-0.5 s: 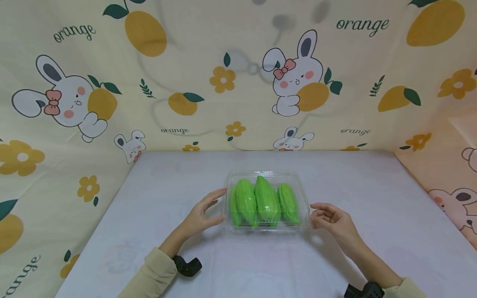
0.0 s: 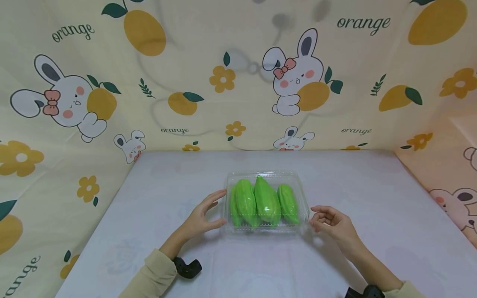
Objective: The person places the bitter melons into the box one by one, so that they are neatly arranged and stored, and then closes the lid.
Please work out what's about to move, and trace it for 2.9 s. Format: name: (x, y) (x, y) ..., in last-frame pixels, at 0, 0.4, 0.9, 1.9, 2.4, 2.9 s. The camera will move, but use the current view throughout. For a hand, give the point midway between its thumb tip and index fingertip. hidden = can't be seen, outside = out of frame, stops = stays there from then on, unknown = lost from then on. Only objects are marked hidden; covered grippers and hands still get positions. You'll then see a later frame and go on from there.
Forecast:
clear plastic clamshell box of bitter melons: (266, 202) (266, 202) (265, 198) (265, 193) stops
left hand: (231, 206) (231, 207) (229, 205) (233, 217) stops

